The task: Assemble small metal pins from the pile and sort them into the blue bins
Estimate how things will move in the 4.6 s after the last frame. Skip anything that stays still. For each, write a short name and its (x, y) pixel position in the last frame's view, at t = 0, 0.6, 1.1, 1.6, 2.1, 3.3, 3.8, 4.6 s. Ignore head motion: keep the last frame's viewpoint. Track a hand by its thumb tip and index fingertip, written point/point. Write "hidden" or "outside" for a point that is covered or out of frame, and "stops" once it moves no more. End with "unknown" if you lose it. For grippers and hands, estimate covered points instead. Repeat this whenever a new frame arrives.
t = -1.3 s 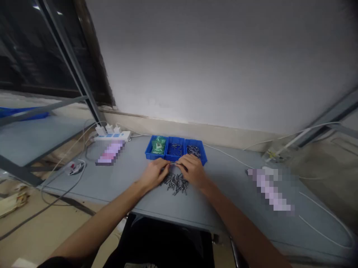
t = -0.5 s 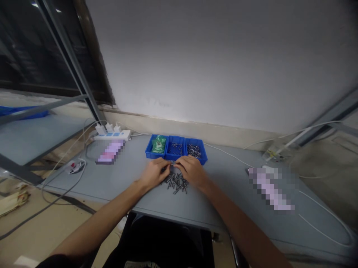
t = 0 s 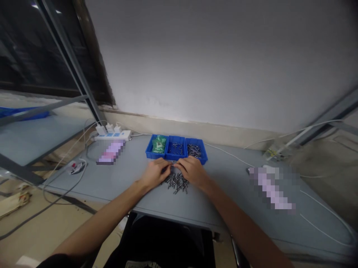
right hand: (174, 166)/(177, 167) (174, 167)/(175, 168) (175, 165)/(175, 167) (174, 166)/(175, 168) (173, 168)/(174, 166) (173, 172)/(174, 172) (175, 169)/(173, 172) (175, 163)/(175, 160)

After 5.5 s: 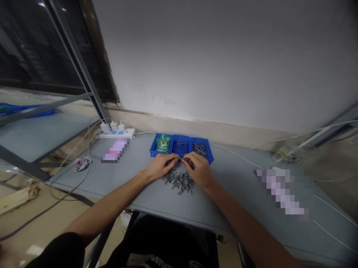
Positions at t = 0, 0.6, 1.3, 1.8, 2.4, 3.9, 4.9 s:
small metal pin: (182, 159) (179, 162) (179, 163) (180, 162) (179, 162) (187, 152) hidden
left hand: (177, 160)/(181, 159) (176, 165)/(176, 169) (175, 163)/(176, 167) (174, 164)/(176, 167) (175, 164)/(177, 167) (172, 168)/(173, 169) (176, 166)/(177, 163)
right hand: (183, 159)/(182, 160) (181, 161)/(184, 166) (180, 162)/(180, 161) (182, 162)/(180, 162) (180, 163)/(181, 164) (190, 151)/(190, 147) (179, 166)/(178, 167)

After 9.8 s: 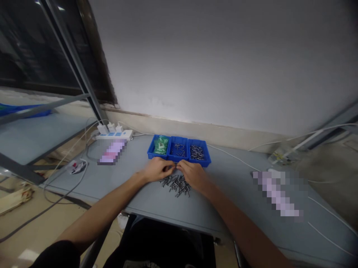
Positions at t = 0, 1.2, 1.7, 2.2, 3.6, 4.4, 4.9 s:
left hand: (173, 168)/(174, 170) (173, 174)/(172, 175) (173, 176)/(172, 176) (173, 175)/(173, 175) (175, 167)/(174, 168) stops
right hand: (177, 168)/(178, 168) (179, 168)/(178, 168) (179, 175)/(177, 178) (182, 174)/(179, 177) (179, 166)/(179, 168) (177, 170)/(178, 167) (177, 168)/(177, 166)

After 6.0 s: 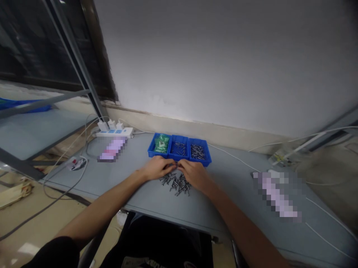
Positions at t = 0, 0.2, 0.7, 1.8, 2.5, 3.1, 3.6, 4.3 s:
left hand: (175, 167)/(174, 168) (175, 168)/(175, 168) (170, 174)/(172, 174) (171, 168)/(173, 167) stops

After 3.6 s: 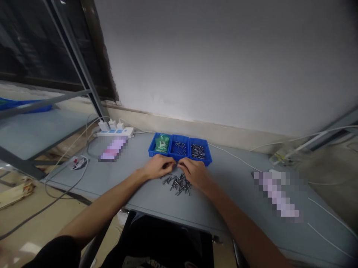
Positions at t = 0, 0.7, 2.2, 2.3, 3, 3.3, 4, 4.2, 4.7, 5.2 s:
left hand: (172, 165)/(173, 169) (173, 166)/(173, 170) (173, 167)/(173, 170) (173, 167)/(173, 170) (171, 174)/(171, 174) (170, 173)/(171, 175) (175, 168)/(176, 167) (176, 165)/(176, 164) (176, 166)/(177, 167) (175, 163)/(176, 165)
right hand: (178, 165)/(178, 165) (178, 166)/(178, 166) (176, 168)/(178, 166) (177, 167)/(178, 166) (189, 157)/(187, 156) (176, 171)/(177, 173) (178, 167)/(177, 168) (181, 163)/(178, 163) (179, 166)/(177, 165) (181, 162)/(179, 163)

